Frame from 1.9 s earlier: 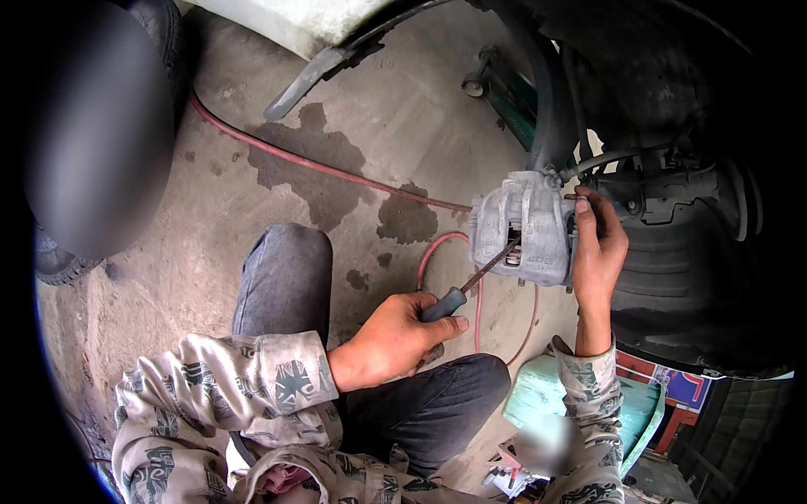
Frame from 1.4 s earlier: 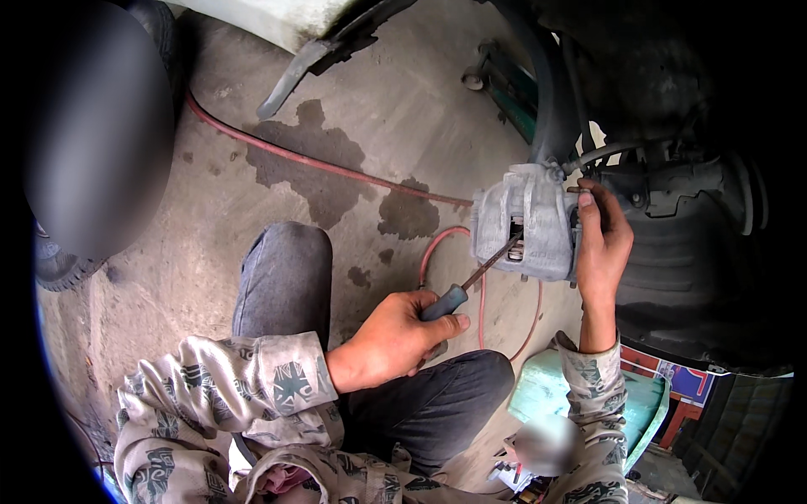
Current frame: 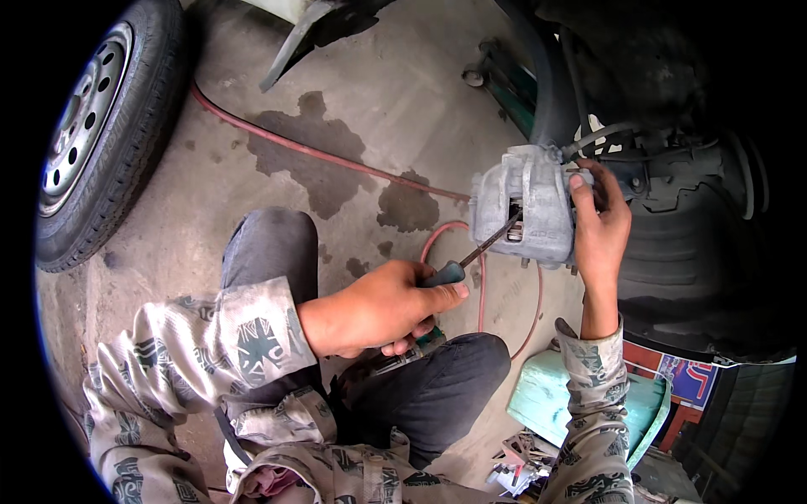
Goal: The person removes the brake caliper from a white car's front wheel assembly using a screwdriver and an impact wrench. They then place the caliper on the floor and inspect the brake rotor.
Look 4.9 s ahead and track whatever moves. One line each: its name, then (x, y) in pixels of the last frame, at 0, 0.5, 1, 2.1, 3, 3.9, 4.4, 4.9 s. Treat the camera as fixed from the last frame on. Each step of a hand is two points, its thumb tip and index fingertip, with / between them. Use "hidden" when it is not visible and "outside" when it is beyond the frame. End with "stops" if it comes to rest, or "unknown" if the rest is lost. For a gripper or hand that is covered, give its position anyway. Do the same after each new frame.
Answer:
dark-handled screwdriver: (460, 266) (465, 277) (463, 283) hidden hidden hidden hidden hidden
left hand: (469, 290)/(438, 314) (471, 300)/(451, 321) (470, 307)/(450, 326) (487, 141)/(489, 168) (492, 144)/(501, 168) (482, 157)/(504, 173) (483, 155)/(506, 177) (479, 155)/(501, 179)
right hand: (576, 177)/(581, 166) (580, 177)/(584, 166) (584, 181)/(585, 169) (582, 157)/(576, 162) (580, 160)/(577, 162) (572, 166)/(580, 170) (572, 165)/(580, 175) (561, 163)/(567, 171)

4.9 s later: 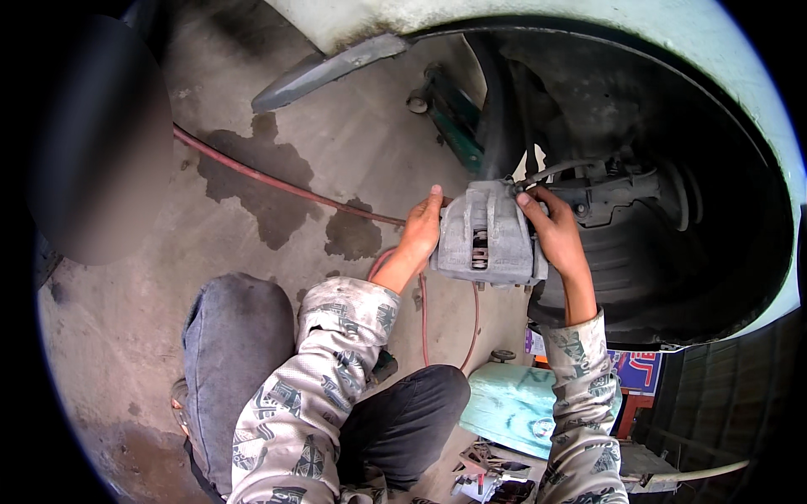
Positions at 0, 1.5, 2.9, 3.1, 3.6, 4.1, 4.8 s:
dark-handled screwdriver: hidden hidden (292, 362) (274, 351) (345, 331) (671, 353) (639, 222)
grey metal brake caliper: (487, 234) (480, 239) (466, 233) (472, 228) (472, 233) (483, 236) (475, 240)
left hand: (437, 185)/(456, 207) (435, 184)/(450, 201) (440, 182)/(448, 186) (437, 185)/(446, 191) (444, 192)/(451, 196) (435, 187)/(451, 204) (425, 190)/(442, 204)
right hand: (520, 196)/(522, 201) (518, 200)/(526, 230) (363, 341)/(361, 338) (264, 369)/(268, 349) (324, 343)/(326, 324) (693, 353)/(665, 344) (662, 202)/(639, 220)

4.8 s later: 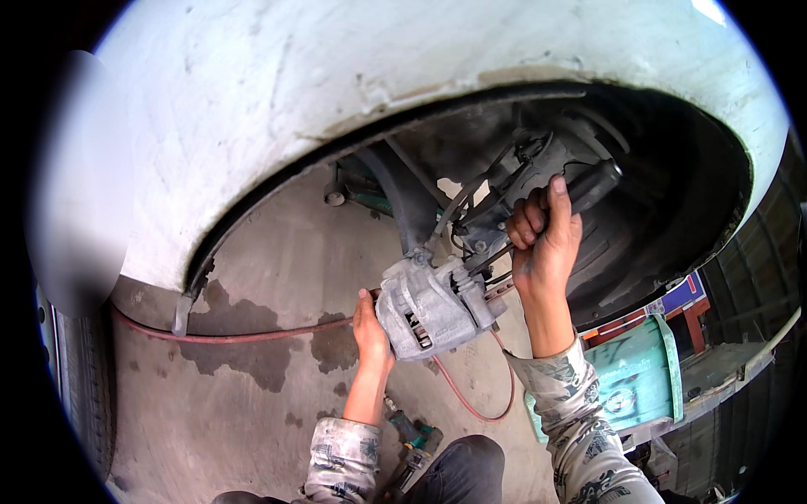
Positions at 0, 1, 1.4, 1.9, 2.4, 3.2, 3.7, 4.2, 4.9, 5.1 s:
dark-handled screwdriver: (540, 224) (508, 215) (506, 221) (527, 227) (545, 225) (442, 250) (465, 238) (512, 244) (500, 258) (529, 256)
grey metal brake caliper: (429, 306) (429, 308) (425, 307) (431, 299) (437, 299) (432, 303) (433, 303) (431, 294) (420, 300) (406, 291)
left hand: (360, 291)/(382, 292) (360, 284)/(382, 285) (357, 282)/(382, 284) (368, 276)/(388, 279) (367, 277)/(395, 288) (367, 285)/(394, 293) (400, 230)/(411, 254) (398, 230)/(400, 252) (403, 229)/(411, 241) (399, 227)/(402, 236)
right hand: (562, 176)/(550, 210) (527, 163)/(520, 188) (524, 172)/(518, 199) (566, 175)/(547, 198) (577, 169)/(556, 194) (437, 250)/(451, 234) (446, 242)/(459, 231) (479, 227)/(480, 234) (471, 246)/(485, 243) (491, 240)/(502, 237)

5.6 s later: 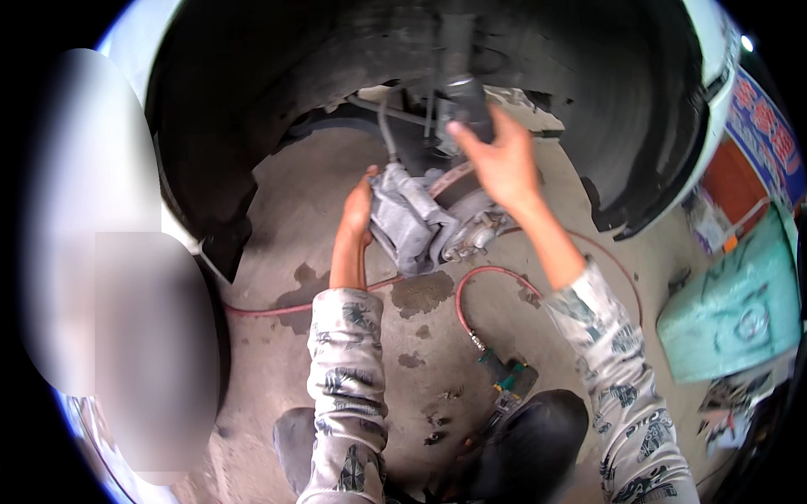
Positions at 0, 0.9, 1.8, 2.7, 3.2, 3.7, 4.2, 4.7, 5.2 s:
dark-handled screwdriver: (479, 126) (292, 193) (286, 205) (320, 299) (314, 300) (340, 289) (307, 293) (307, 315) (319, 261)
grey metal brake caliper: (407, 220) (455, 221) (448, 226) (452, 208) (441, 207) (452, 214) (430, 215) (426, 213) (439, 212)
left hand: (371, 166)/(391, 176) (412, 166)/(432, 176) (410, 163)/(430, 178) (395, 163)/(419, 184) (387, 167)/(410, 191) (393, 169)/(416, 191) (373, 170)/(405, 183) (379, 170)/(414, 183) (390, 226)/(415, 213)
right hand: (447, 124)/(466, 115) (273, 198)/(291, 187) (268, 209)/(283, 192) (315, 322)/(306, 294) (304, 322)/(304, 293) (324, 300)/(327, 279) (287, 315)/(300, 293) (306, 322)/(306, 301) (314, 268)/(324, 257)

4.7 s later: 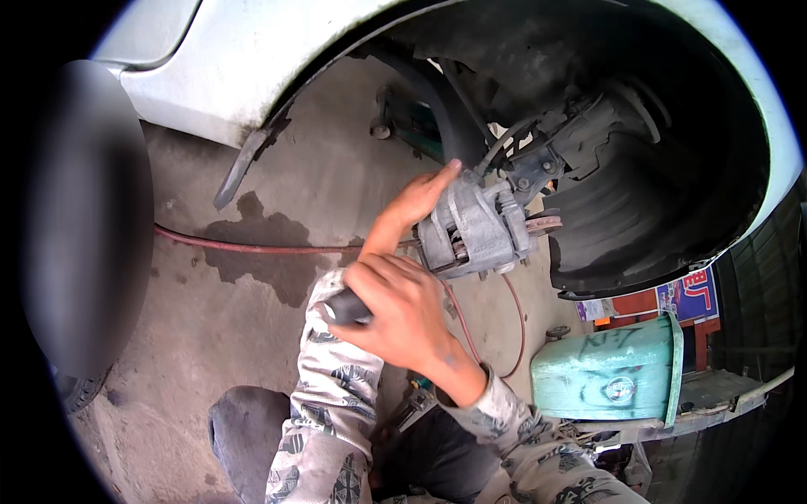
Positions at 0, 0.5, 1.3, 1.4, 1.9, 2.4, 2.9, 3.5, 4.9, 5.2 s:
dark-handled screwdriver: (359, 300) (450, 258) (410, 278) (384, 287) (403, 277) (431, 257) (436, 245) (472, 266) (485, 390) (544, 432)
grey metal brake caliper: (473, 227) (481, 231) (498, 232) (480, 220) (490, 215) (474, 228) (471, 202) (485, 238) (479, 225) (484, 229)
left hand: (463, 168)/(465, 190) (420, 216)/(443, 214) (427, 246)/(430, 235) (407, 235)/(416, 228) (410, 220)/(435, 220) (422, 207)/(448, 207) (416, 210)/(438, 211) (414, 217)/(437, 225) (398, 213)/(429, 216) (400, 215)/(427, 216)
right hand: (347, 305)/(370, 283) (415, 255)/(437, 249) (375, 284)/(398, 271) (353, 290)/(379, 277) (364, 283)/(386, 267) (405, 258)/(422, 253) (397, 255)/(417, 249) (441, 253)/(459, 246) (374, 464)/(385, 477) (451, 493)/(466, 501)

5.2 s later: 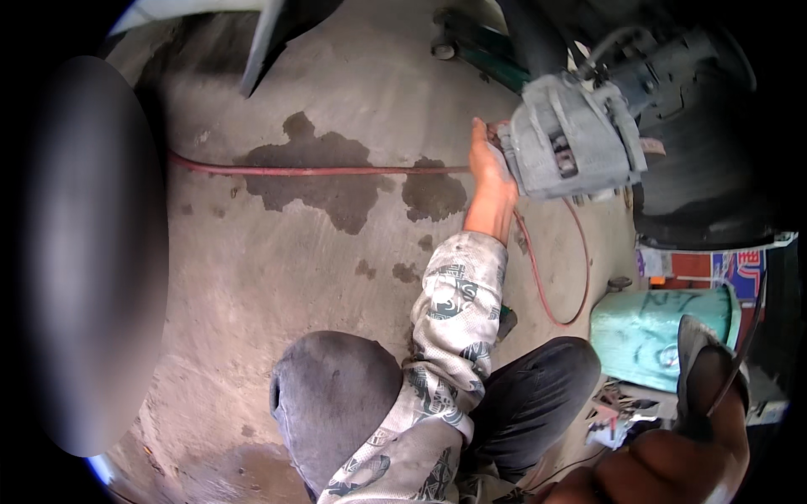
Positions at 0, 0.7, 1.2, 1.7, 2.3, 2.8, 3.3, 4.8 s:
dark-handled screwdriver: (700, 422) (576, 330) (88, 107) (532, 213) (532, 211) (713, 284) (513, 269) (475, 298)
grey metal brake caliper: (571, 139) (544, 129) (563, 138) (571, 123) (544, 145) (525, 144) (475, 132) (407, 118)
left hand: (470, 117)/(503, 118) (462, 114)/(486, 110) (479, 120)/(510, 122) (481, 123)/(509, 125) (471, 131)/(498, 130) (476, 117)/(501, 116) (460, 114)/(479, 110) (410, 118)/(420, 113)
right hand: (561, 501)/outside outside (608, 70)/(628, 76) (476, 226)/(500, 221) (448, 268)/(477, 254) (719, 338)/(711, 330) (532, 241)/(524, 247) (537, 254)/(536, 258)

